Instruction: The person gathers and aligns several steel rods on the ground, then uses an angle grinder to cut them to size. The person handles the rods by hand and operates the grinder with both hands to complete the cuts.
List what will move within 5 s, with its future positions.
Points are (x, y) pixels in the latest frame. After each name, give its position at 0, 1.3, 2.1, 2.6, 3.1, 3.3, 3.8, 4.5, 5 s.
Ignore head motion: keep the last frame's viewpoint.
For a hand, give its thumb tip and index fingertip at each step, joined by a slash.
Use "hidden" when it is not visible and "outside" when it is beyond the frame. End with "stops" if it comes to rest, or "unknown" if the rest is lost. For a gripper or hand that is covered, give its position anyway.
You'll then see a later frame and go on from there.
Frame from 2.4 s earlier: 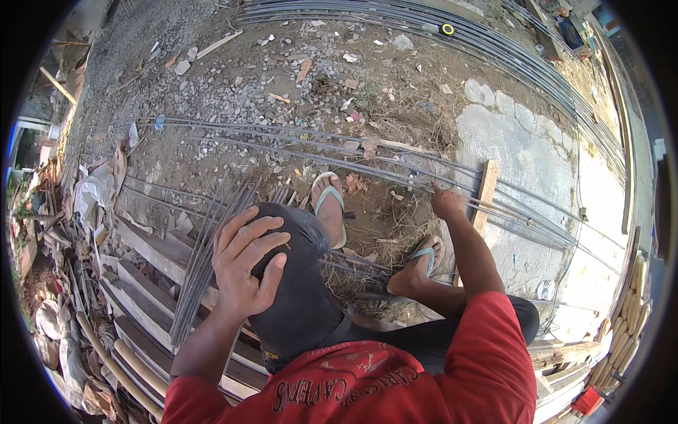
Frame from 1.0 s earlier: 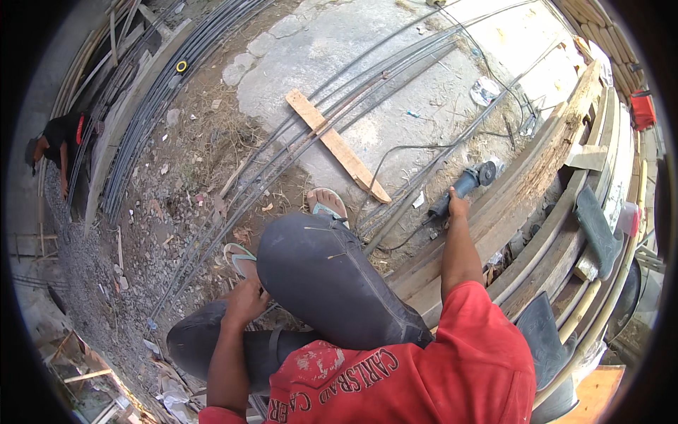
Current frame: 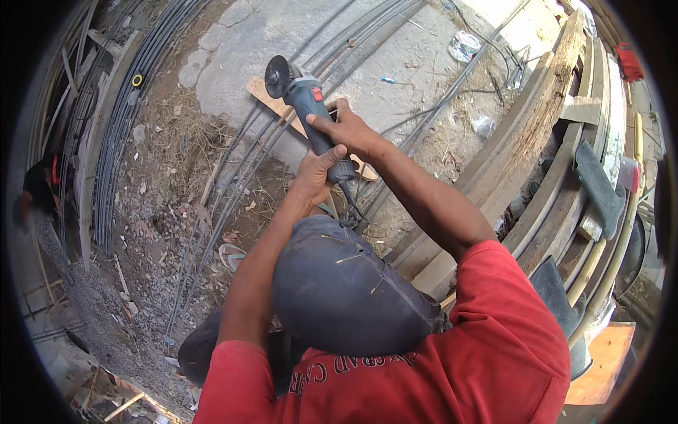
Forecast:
blue-grey angle grinder: (309, 111) (304, 126) (234, 87) (334, 80) (385, 79) (375, 58) (351, 105) (346, 102) (346, 102)
long steel rebar rod: (260, 154) (260, 154) (260, 154) (260, 154) (260, 154) (260, 154) (260, 154) (299, 143) (299, 142)
long steel rebar rod: (263, 157) (263, 157) (263, 157) (263, 157) (263, 157) (263, 157) (263, 157) (300, 145) (300, 143)
dark metal pipe: (400, 164) (438, 165) (446, 179) (472, 174) hidden hidden hidden hidden hidden
left hand: (337, 146)/(338, 135) (335, 183)/(322, 158) (277, 152)/(256, 117) (357, 148)/(365, 116) (399, 150)/(375, 121) (390, 136)/(371, 108) (278, 159)/(264, 152) (276, 153)/(272, 156) (276, 153)/(272, 155)
right hand: (311, 116)/(325, 115) (472, 124)/(487, 131) (467, 145)/(480, 144) (387, 39)/(350, 60) (416, 43)/(378, 57) (349, 50)/(365, 50) (340, 110)/(347, 106) (333, 107)/(342, 100) (332, 109)/(345, 99)

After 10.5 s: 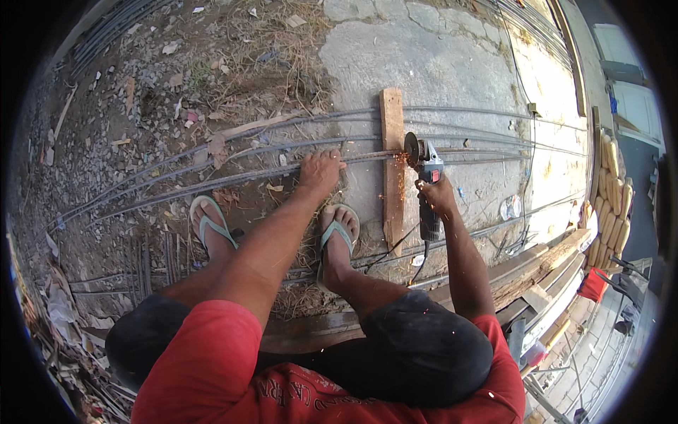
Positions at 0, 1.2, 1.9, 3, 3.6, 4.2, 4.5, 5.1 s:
blue-grey angle grinder: (430, 183) (437, 205) (430, 207) stops
long steel rebar rod: (347, 161) (351, 163) (359, 175) stops
left hand: (344, 162)/(334, 159) (343, 158)/(337, 151) (354, 177)/(347, 178) stops
right hand: (419, 184)/(422, 175) (429, 203)/(434, 199) (420, 207)/(425, 200) stops

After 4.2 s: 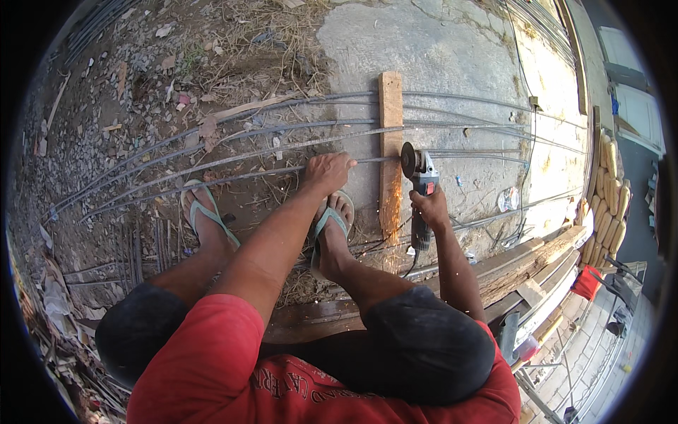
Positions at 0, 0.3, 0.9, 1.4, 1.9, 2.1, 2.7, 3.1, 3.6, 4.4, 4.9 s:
blue-grey angle grinder: (424, 192) (424, 193) (424, 192) (432, 179) (428, 166) (428, 164) (427, 161) (428, 163) (427, 160) (428, 164) (461, 214)
long steel rebar rod: (341, 137) (341, 137) (341, 137) (341, 137) (346, 137) (347, 136) (347, 132) (348, 133) (346, 133) (346, 134) (334, 157)
long steel rebar rod: (357, 160) (357, 160) (357, 161) (345, 165) (345, 165) (345, 165) (345, 165) (345, 165) (345, 165) (345, 165) (338, 162)
left hand: (353, 162)/(344, 164) (353, 161)/(344, 164) (352, 162)/(344, 165) (338, 142)/(329, 130) (337, 139)/(329, 139) (340, 135)/(331, 137) (339, 132)/(328, 137) (339, 130)/(328, 137) (339, 132)/(328, 137) (340, 133)/(331, 137) (325, 160)/(319, 161)
right hand: (413, 194)/(420, 186) (414, 196)/(421, 187) (414, 192)/(421, 183) (422, 177)/(427, 175) (418, 165)/(424, 159) (418, 164)/(425, 158) (418, 161)/(422, 155) (417, 165)/(420, 157) (418, 163)/(421, 155) (417, 164)/(422, 158) (457, 205)/(461, 203)

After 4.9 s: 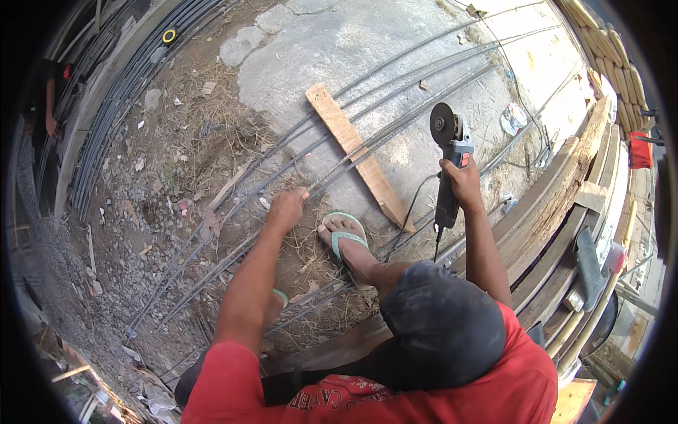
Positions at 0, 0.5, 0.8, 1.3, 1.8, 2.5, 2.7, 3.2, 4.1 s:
blue-grey angle grinder: (453, 167) (462, 169) (471, 184) (501, 199) (527, 200) (531, 202) (531, 205) (527, 209) (422, 157)
long steel rebar rod: (316, 185) (304, 202) (304, 202) (329, 151) (384, 87) (378, 83) (338, 141) stops
long steel rebar rod: (319, 189) (308, 202) (309, 202) (340, 152) (391, 90) (380, 86) (339, 144) stops
left hand: (306, 194)/(305, 197) (285, 231)/(274, 224) (263, 235)/(257, 241) (358, 152)/(343, 168) (420, 90)/(402, 99) (416, 82)/(401, 91) (421, 86)/(406, 98) (432, 91)/(415, 88) (324, 168)/(312, 168)
right hand: (443, 162)/(449, 157) (453, 162)/(459, 159) (465, 177)/(468, 176) (502, 189)/(498, 191) (528, 192)/(523, 193) (532, 196)/(527, 195) (532, 198)/(527, 197) (534, 199)/(527, 199) (410, 157)/(415, 149)

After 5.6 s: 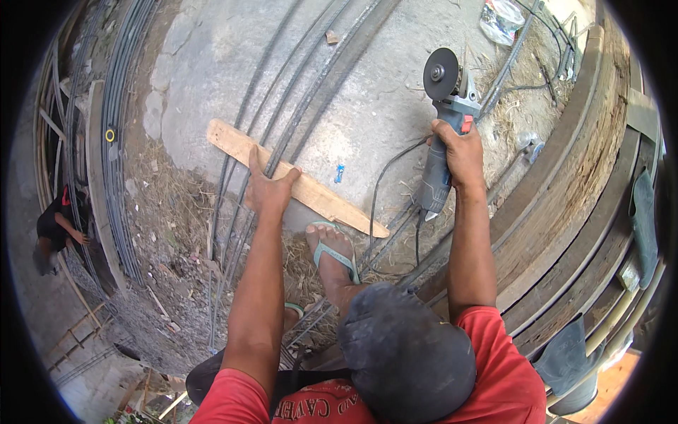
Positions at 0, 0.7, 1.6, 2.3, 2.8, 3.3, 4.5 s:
blue-grey angle grinder: (447, 138) (445, 137) (434, 134) (435, 133) (437, 137) (426, 133) (340, 160)
long steel rebar rod: (275, 159) (279, 161) (275, 165) (273, 162) (276, 162) (278, 164) (278, 176)
long steel rebar rod: (279, 160) (282, 163) (278, 167) (277, 163) (280, 163) (282, 166) (282, 178)
left hand: (299, 173)/(251, 150) (284, 192)/(272, 150) (282, 191)/(252, 159) (269, 174)/(269, 188) (271, 172)/(275, 185) (275, 174)/(276, 190) (275, 181)/(278, 182)
right hand: (436, 122)/(439, 123) (431, 125)/(438, 123) (419, 127)/(429, 121) (421, 127)/(432, 122) (424, 126)/(434, 121) (412, 127)/(423, 121) (320, 170)/(337, 144)

